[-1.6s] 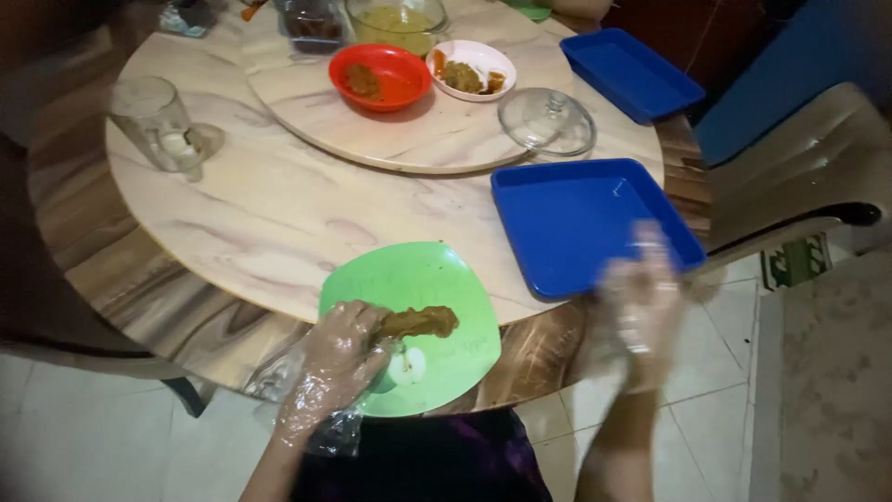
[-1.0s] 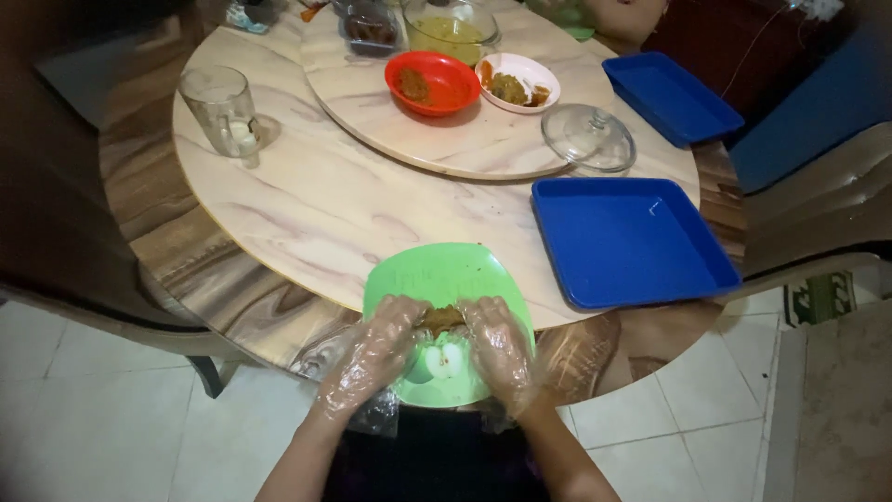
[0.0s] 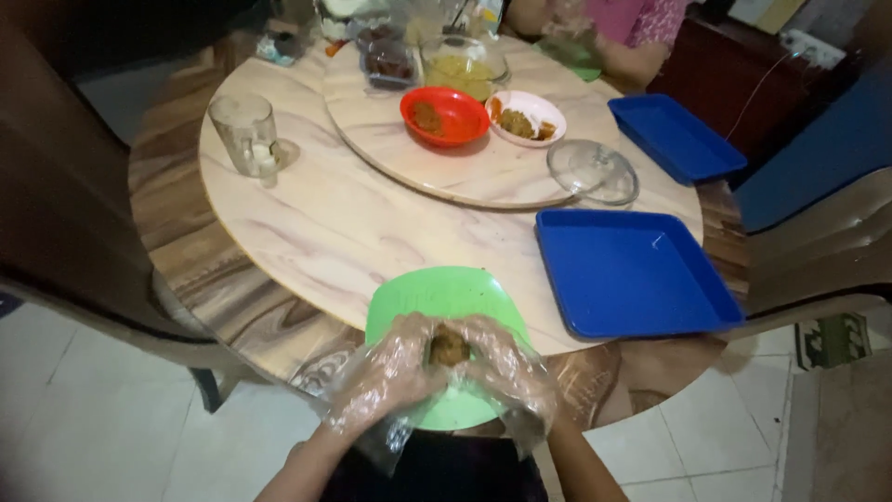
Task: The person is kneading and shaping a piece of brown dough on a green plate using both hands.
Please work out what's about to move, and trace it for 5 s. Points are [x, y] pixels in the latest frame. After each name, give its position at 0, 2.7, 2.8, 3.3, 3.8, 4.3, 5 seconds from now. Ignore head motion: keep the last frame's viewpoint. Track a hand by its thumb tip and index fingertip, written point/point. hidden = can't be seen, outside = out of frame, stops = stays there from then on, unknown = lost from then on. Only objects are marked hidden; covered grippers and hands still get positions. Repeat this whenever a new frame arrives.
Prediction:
piece of brown dough: [447, 347] [433, 335] [436, 337] [449, 341] [456, 328] [449, 335] [448, 335]
left hand: [459, 364]/[451, 368] [427, 345]/[430, 335] [431, 337]/[432, 333] [448, 347]/[450, 338] [448, 334]/[446, 328] [467, 379]/[432, 345] [445, 355]/[445, 341]
right hand: [504, 410]/[533, 429] [445, 334]/[438, 330] [437, 328]/[432, 330] [473, 366]/[451, 335] [470, 345]/[454, 322] [449, 365]/[458, 336] [463, 341]/[444, 331]

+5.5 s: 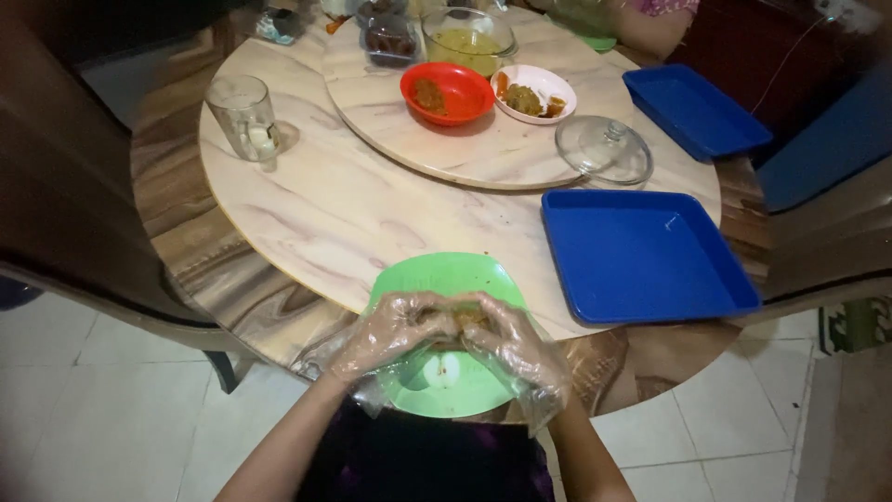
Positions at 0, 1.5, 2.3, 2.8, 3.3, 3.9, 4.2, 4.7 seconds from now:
piece of brown dough: [463, 318] [430, 319] [453, 326] [463, 324] [457, 321] [455, 338] [463, 334] [463, 328]
left hand: [458, 329]/[459, 306] [430, 333]/[428, 322] [436, 341]/[448, 325] [445, 334]/[449, 327] [423, 341]/[423, 316] [452, 356]/[444, 324] [476, 357]/[455, 319] [442, 340]/[452, 328]
right hand: [459, 328]/[446, 292] [457, 334]/[450, 323] [474, 368]/[460, 312] [487, 333]/[473, 303] [490, 344]/[492, 313] [585, 337]/[593, 297] [675, 292]/[693, 244] [487, 332]/[485, 295]

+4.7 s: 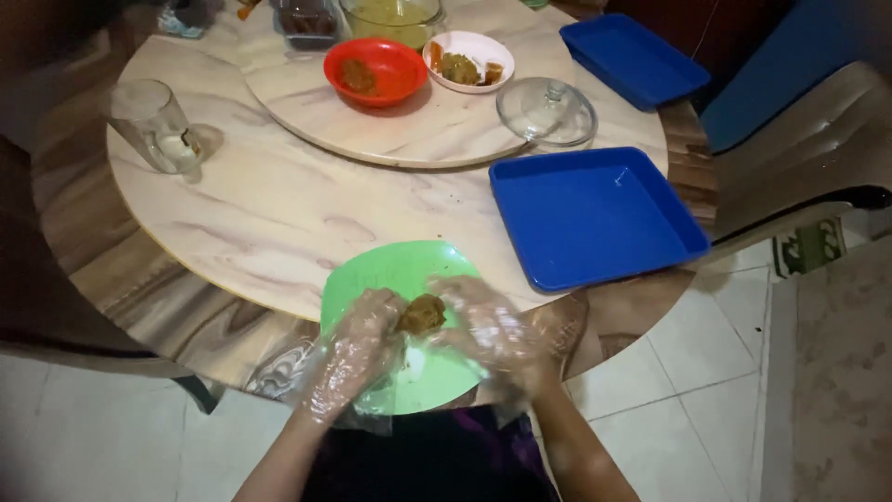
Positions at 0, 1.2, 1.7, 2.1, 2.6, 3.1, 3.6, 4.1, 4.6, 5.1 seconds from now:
piece of brown dough: [421, 315] [414, 315] [414, 321] [416, 324] [416, 317] [412, 315] [409, 318] stops
left hand: [401, 330]/[410, 317] [396, 329]/[404, 322] [399, 320]/[402, 325] [412, 322]/[418, 316] [412, 324]/[397, 309] [413, 333]/[407, 327] [406, 343]/[400, 318] [393, 333]/[387, 323] [391, 342]/[387, 317] [403, 342]/[404, 321]
right hand: [440, 317]/[433, 280] [426, 329]/[419, 308] [425, 317]/[420, 328] [437, 315]/[434, 314] [428, 321]/[423, 286] [409, 317]/[416, 321] [421, 324]/[417, 321] [430, 315]/[433, 315] [409, 331]/[402, 299] [423, 341]/[419, 313]

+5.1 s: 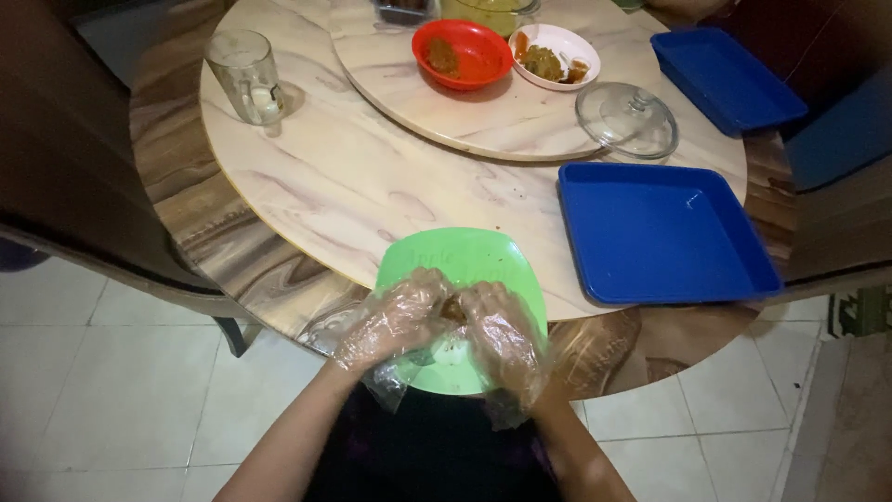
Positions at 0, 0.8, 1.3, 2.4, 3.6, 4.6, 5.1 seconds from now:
piece of brown dough: [453, 308] [463, 312] [455, 314] [462, 309] [470, 304] [452, 305] [471, 316]
left hand: [450, 328]/[452, 307] [437, 328]/[435, 303] [455, 337]/[441, 292] [447, 313]/[453, 307] [462, 315]/[457, 302] [442, 319]/[449, 295] [459, 310]/[461, 302]
right hand: [464, 330]/[465, 303] [485, 327]/[495, 291] [471, 354]/[452, 340] [478, 321]/[471, 295] [490, 315]/[492, 291] [472, 319]/[472, 297] [494, 324]/[498, 322]

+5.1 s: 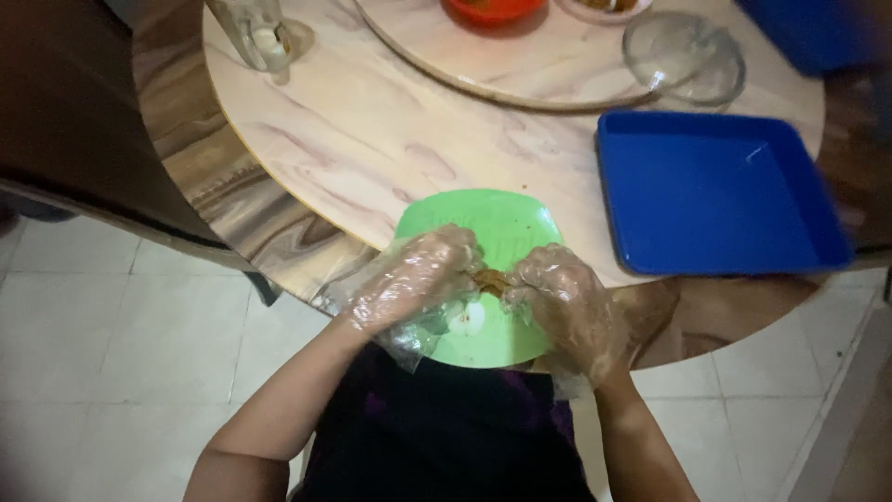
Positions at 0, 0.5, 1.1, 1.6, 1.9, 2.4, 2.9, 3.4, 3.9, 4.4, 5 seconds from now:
piece of brown dough: [491, 282] [491, 286] [474, 272] [485, 295] [484, 293] [488, 278] [485, 279] [495, 267] [487, 268] [490, 276] [493, 275]
left hand: [477, 276]/[480, 267] [473, 293]/[464, 271] [460, 287]/[457, 280] [470, 296]/[453, 299] [498, 336]/[469, 260] [482, 283]/[477, 284] [478, 287]/[477, 275] [476, 280]/[467, 272] [481, 275]/[482, 273] [482, 286]/[483, 279] [487, 288]/[473, 302]
right hand: [515, 291]/[519, 289] [525, 290]/[525, 273] [480, 312]/[472, 284] [485, 327]/[502, 306] [504, 314]/[488, 290] [497, 287]/[479, 258] [509, 277]/[498, 245] [514, 275]/[508, 258] [510, 285]/[503, 242] [512, 305]/[498, 266] [513, 294]/[498, 276]

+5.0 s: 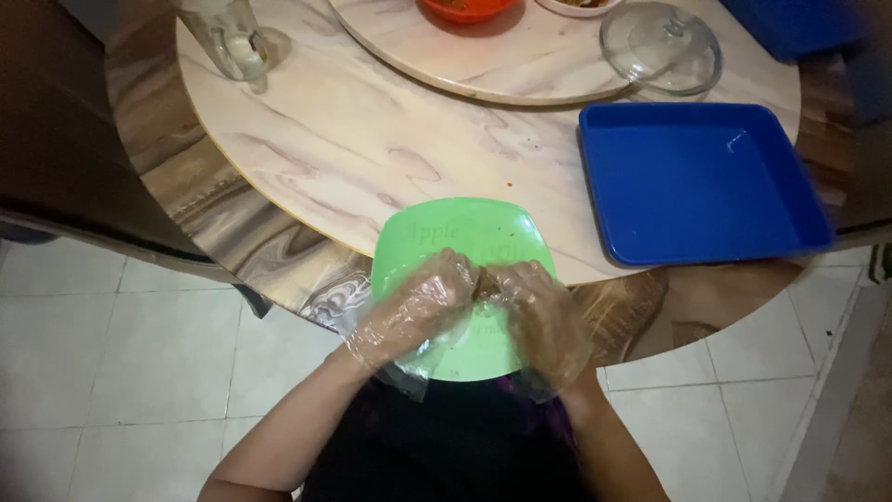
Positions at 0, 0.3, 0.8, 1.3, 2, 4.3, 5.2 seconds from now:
piece of brown dough: [484, 284] [481, 276] [485, 273] [508, 294] [491, 292] [462, 291] [461, 283]
left hand: [478, 298]/[465, 313] [468, 287]/[466, 290] [470, 282]/[479, 272] [483, 315]/[504, 287] [488, 288]/[491, 283] [549, 347]/[541, 326] [463, 311]/[459, 268]
right hand: [505, 302]/[489, 285] [499, 287]/[494, 277] [495, 288]/[477, 258] [739, 161]/[793, 79] [483, 320]/[493, 299] [612, 214]/[612, 159] [475, 307]/[458, 268]

